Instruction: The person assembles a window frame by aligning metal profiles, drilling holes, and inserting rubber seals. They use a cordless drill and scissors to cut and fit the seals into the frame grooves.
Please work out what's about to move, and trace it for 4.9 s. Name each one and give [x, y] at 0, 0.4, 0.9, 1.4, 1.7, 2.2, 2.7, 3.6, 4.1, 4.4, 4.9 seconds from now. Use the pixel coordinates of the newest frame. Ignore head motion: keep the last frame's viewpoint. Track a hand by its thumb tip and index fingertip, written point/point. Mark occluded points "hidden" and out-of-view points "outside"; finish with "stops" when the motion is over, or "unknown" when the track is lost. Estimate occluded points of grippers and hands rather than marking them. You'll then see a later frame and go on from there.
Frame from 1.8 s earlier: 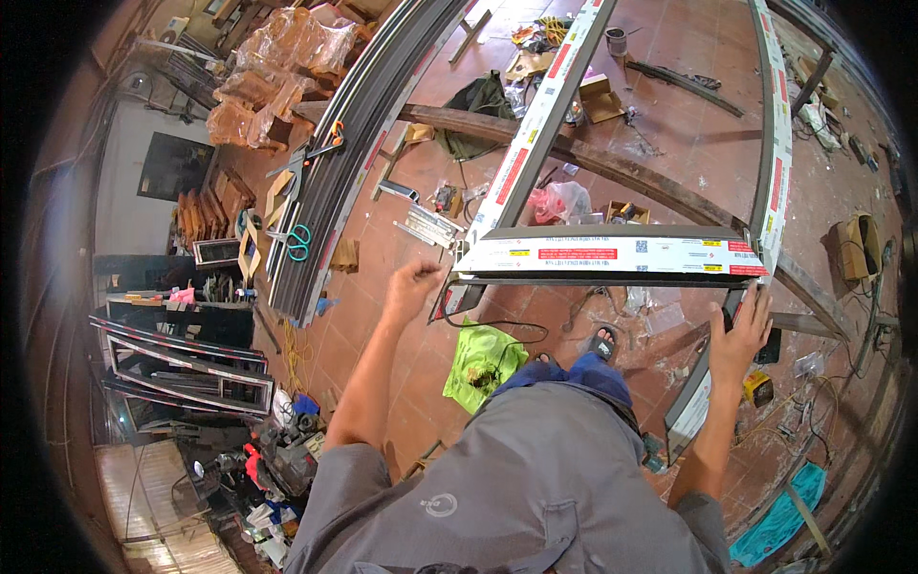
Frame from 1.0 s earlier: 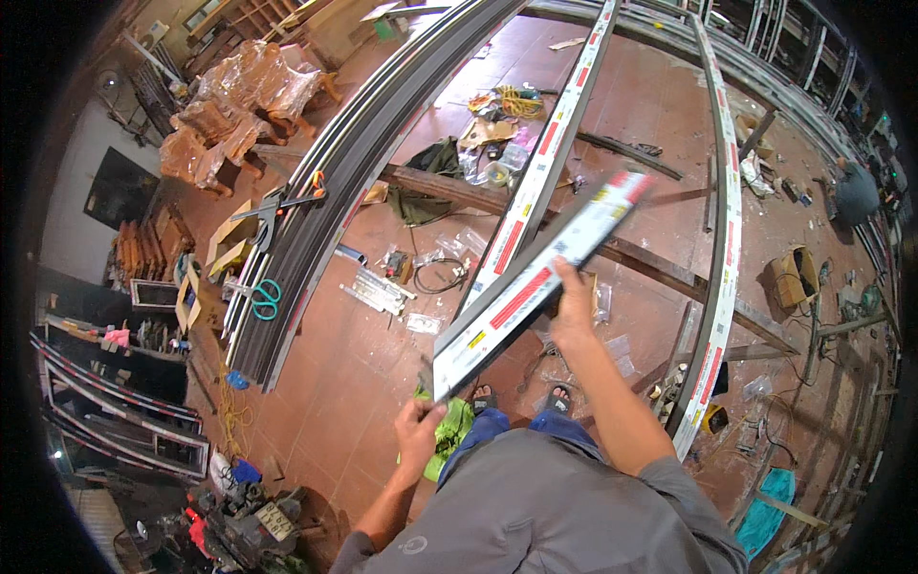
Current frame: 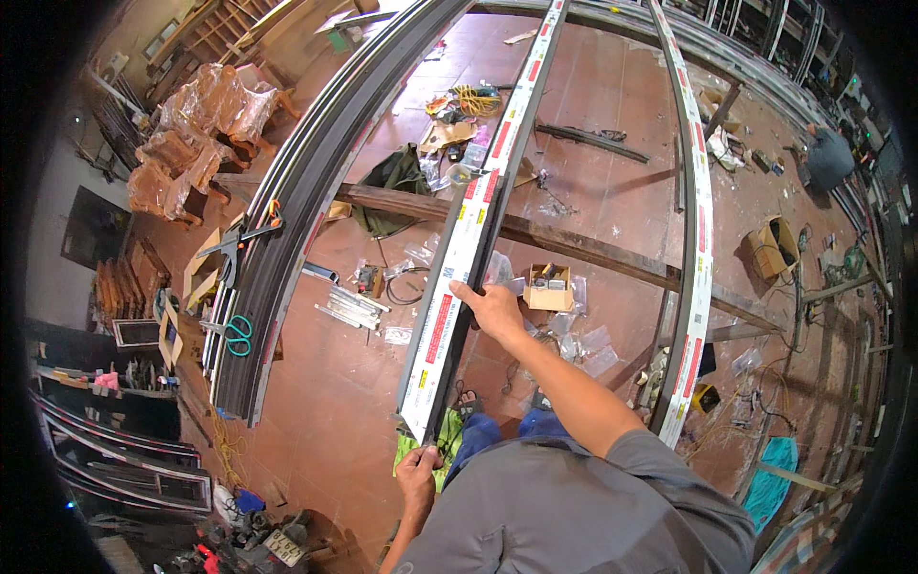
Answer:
scissors with teal handles: [229, 333] [229, 333] [229, 333] [229, 333] [228, 325] [413, 450] [545, 475] [477, 485] stops
black rubber seal strip: hidden [444, 452] [449, 429] [419, 424] [419, 424] [435, 421] [452, 417] [453, 425] [454, 428] [456, 426] [449, 419]
left hand: [432, 449]/[437, 454] [430, 448]/[436, 456] [431, 445]/[431, 440] [246, 338]/[246, 341] [234, 335]/[237, 330] [401, 442]/[397, 435] [453, 448]/[450, 441] [444, 435]/[444, 430] [443, 437]/[444, 433] [444, 437]/[444, 433] [431, 431]/[436, 428]
right hand: [454, 285]/[473, 309] [453, 289]/[470, 303] [501, 265]/[504, 286] [561, 397]/[563, 407] [556, 426]/[556, 432] [433, 466]/[422, 442] [531, 491]/[541, 473] [465, 493]/[491, 499] [456, 495]/[492, 498] [453, 494]/[490, 498] [460, 499]/[493, 495]

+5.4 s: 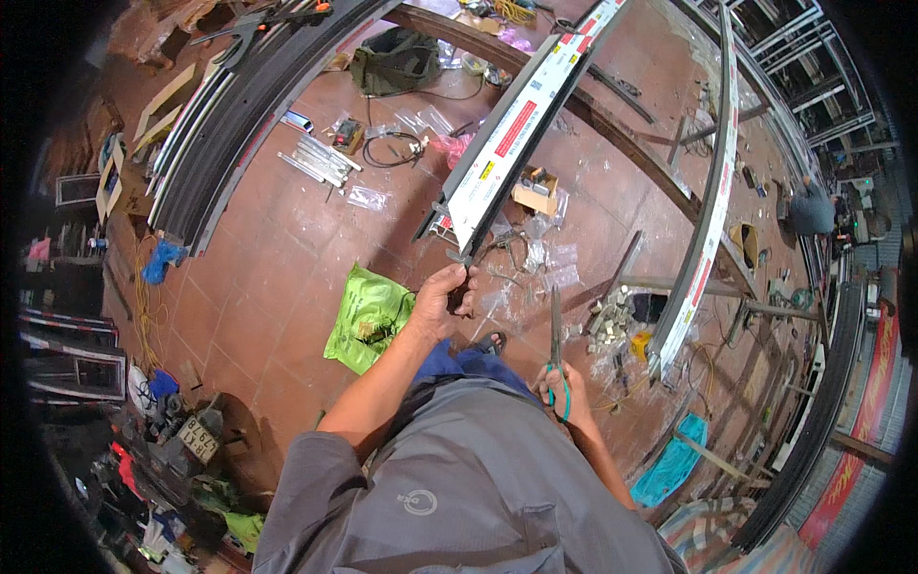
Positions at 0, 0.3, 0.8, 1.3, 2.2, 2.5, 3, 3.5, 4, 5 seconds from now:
short aluminium profile with white label film: [516, 135] [516, 135] [516, 135] [516, 135] [516, 135] [514, 133] [563, 179] [566, 294] [588, 375] [567, 333]
scissors with teal handles: [556, 362] [557, 359] [380, 262] [200, 147] [193, 139] stops
black rubber seal strip: [462, 287] hidden hidden hidden hidden hidden hidden hidden hidden [368, 299]
left hand: [460, 268]/[470, 272] [454, 266]/[463, 276] [368, 249]/[376, 235] [190, 133]/[189, 152] [428, 279]/[436, 286] [466, 258]/[475, 275] [420, 299]/[417, 293] [344, 307]/[350, 298] [375, 347]/[389, 320] [347, 233]/[370, 247]
right hand: [548, 370]/[542, 380] [543, 372]/[553, 372] [441, 338]/[431, 287] [544, 238]/[543, 232] [529, 128]/[561, 137] [522, 134]/[539, 145] [556, 196]/[552, 186] [695, 329]/[694, 310] [670, 406]/[664, 397] [641, 380]/[636, 376]

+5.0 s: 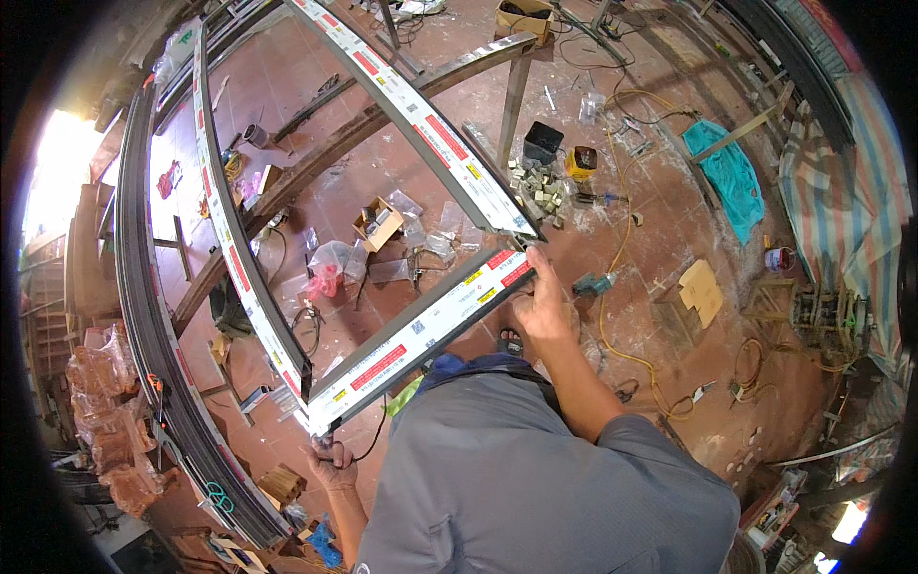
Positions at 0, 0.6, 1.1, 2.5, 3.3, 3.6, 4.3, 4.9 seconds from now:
short aluminium profile with white label film: [419, 333] [426, 325] [412, 330] [367, 367] [361, 375] [358, 380] stops
black rubber seal strip: [373, 438] [376, 425] [372, 415] [334, 412] hidden hidden hidden hidden
long aluminium profile with white label film: [227, 237] [227, 237] [227, 237] [227, 237] [247, 242] stops
left hand: [299, 444]/[315, 432] [310, 418]/[322, 416] [317, 405]/[332, 414] [338, 399]/[345, 393] [325, 384]/[327, 385] [323, 384]/[326, 386] stops
right hand: [535, 249]/[531, 249] [542, 246]/[537, 244] [559, 234]/[544, 235] [514, 217]/[515, 209] [291, 372]/[294, 363] [295, 370]/[295, 362] [318, 356]/[291, 356] [318, 358]/[291, 358]

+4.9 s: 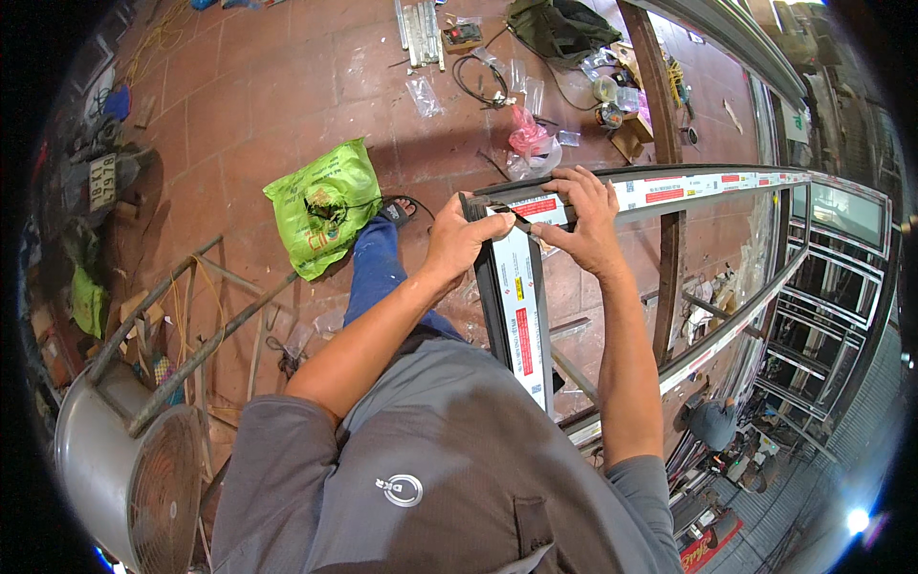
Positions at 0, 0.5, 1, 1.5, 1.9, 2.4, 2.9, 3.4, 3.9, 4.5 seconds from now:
left hand: [509, 217]/[494, 209] [511, 218]/[492, 211] [511, 215]/[492, 209] [509, 215]/[487, 210] [507, 210]/[484, 201] [467, 198]/[470, 183] [480, 204]/[481, 197] [523, 251]/[508, 234] [483, 230]/[518, 237] [490, 222]/[513, 256]
right hand: [534, 232]/[550, 188] [542, 239]/[550, 188] [542, 234]/[553, 185] [540, 235]/[553, 189] [540, 230]/[552, 184] [550, 227]/[554, 181] [553, 224]/[554, 182] [547, 225]/[557, 189] [559, 165]/[575, 178] [555, 156]/[573, 174]

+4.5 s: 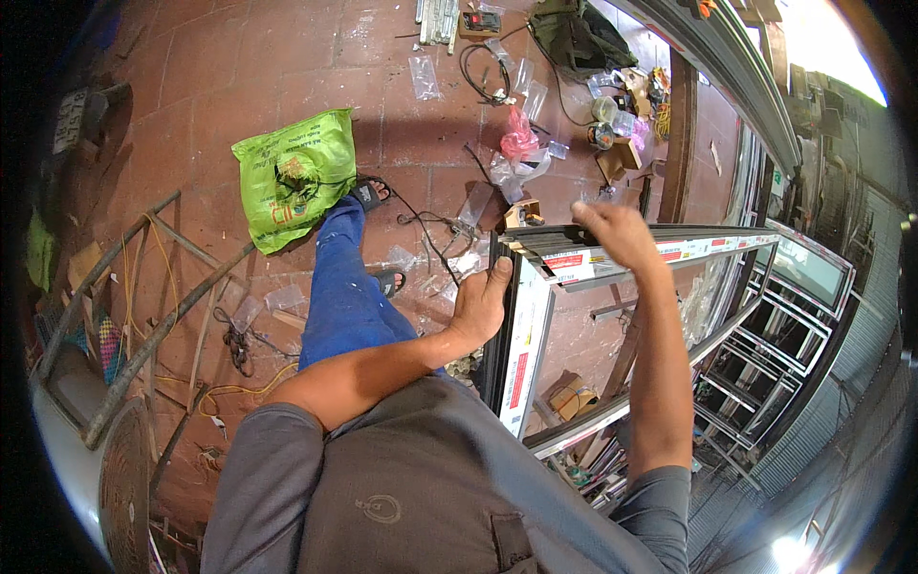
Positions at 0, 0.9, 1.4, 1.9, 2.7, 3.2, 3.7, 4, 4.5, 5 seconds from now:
short aluminium profile with white label film: [519, 344] [515, 351] [515, 351] [515, 351] [515, 351] [481, 354] [503, 386] [509, 400] [510, 410] [488, 354]
long aluminium profile with white label film: [668, 248] [668, 251] [668, 252] [672, 254] [700, 366] stops
long aluminium profile with white label film: [710, 352] [710, 352] [710, 352] [710, 352] [710, 352] [710, 352] [612, 462] [604, 453] [603, 449] [624, 433]
left hand: [504, 259]/[511, 289] [495, 229]/[497, 225] [429, 215]/[459, 230] [501, 228]/[499, 240] [438, 208]/[412, 197] [615, 136]/[605, 121] [536, 442]/[550, 457] [523, 434]/[530, 450] [522, 438]/[529, 452] [511, 442]/[524, 450]
right hand: [581, 201]/[588, 217] [584, 204]/[591, 223] [579, 202]/[587, 226] [578, 206]/[585, 230] [577, 411]/[569, 407] [472, 465]/[471, 450] [497, 453]/[488, 445] [499, 456]/[490, 446] [497, 453]/[489, 446] [452, 441]/[455, 435]

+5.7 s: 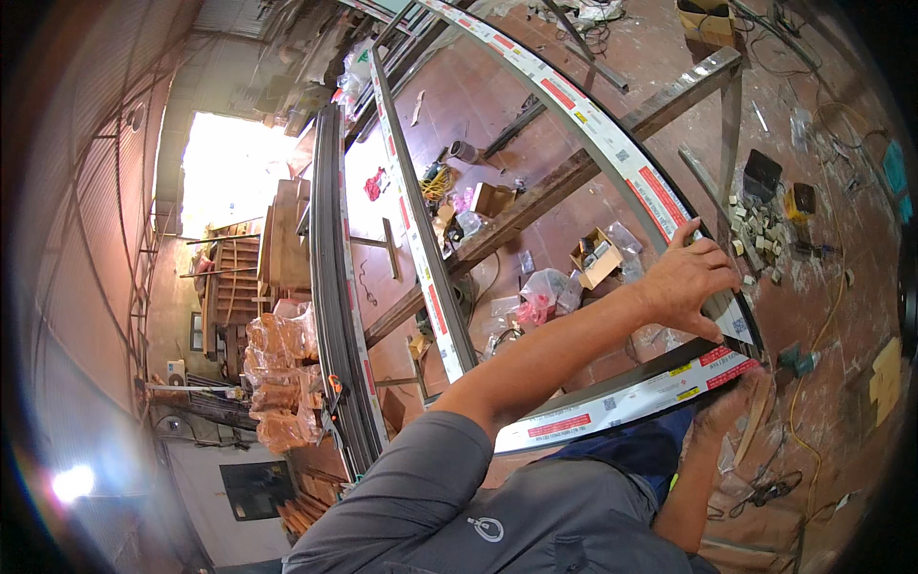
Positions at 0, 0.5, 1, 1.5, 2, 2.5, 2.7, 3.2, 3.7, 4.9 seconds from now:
short aluminium profile with white label film: [620, 403] [639, 392] [655, 393] [677, 383] [646, 388] [631, 393] [628, 392] [633, 397] [637, 392] [661, 404]
long aluminium profile with white label film: [610, 141] [610, 153] [602, 153] [605, 159] [605, 159] [602, 146] [605, 147] [618, 148] [626, 148] [651, 179]
left hand: [713, 342]/[734, 291] [728, 275]/[705, 256] [733, 276]/[701, 256] [670, 399]/[672, 317] [662, 408]/[654, 340] [660, 405]/[656, 344] [659, 411]/[658, 339] [701, 270]/[696, 227] [715, 347]/[721, 285] [717, 367]/[726, 321]
right hand: [757, 366]/[746, 347] [772, 403]/[760, 356] [777, 373]/[738, 316] [744, 363]/[744, 360] [785, 314]/[768, 304] [700, 250]/[690, 250] [723, 245]/[696, 256] [745, 373]/[723, 365] [679, 364]/[705, 340] [764, 402]/[751, 379]

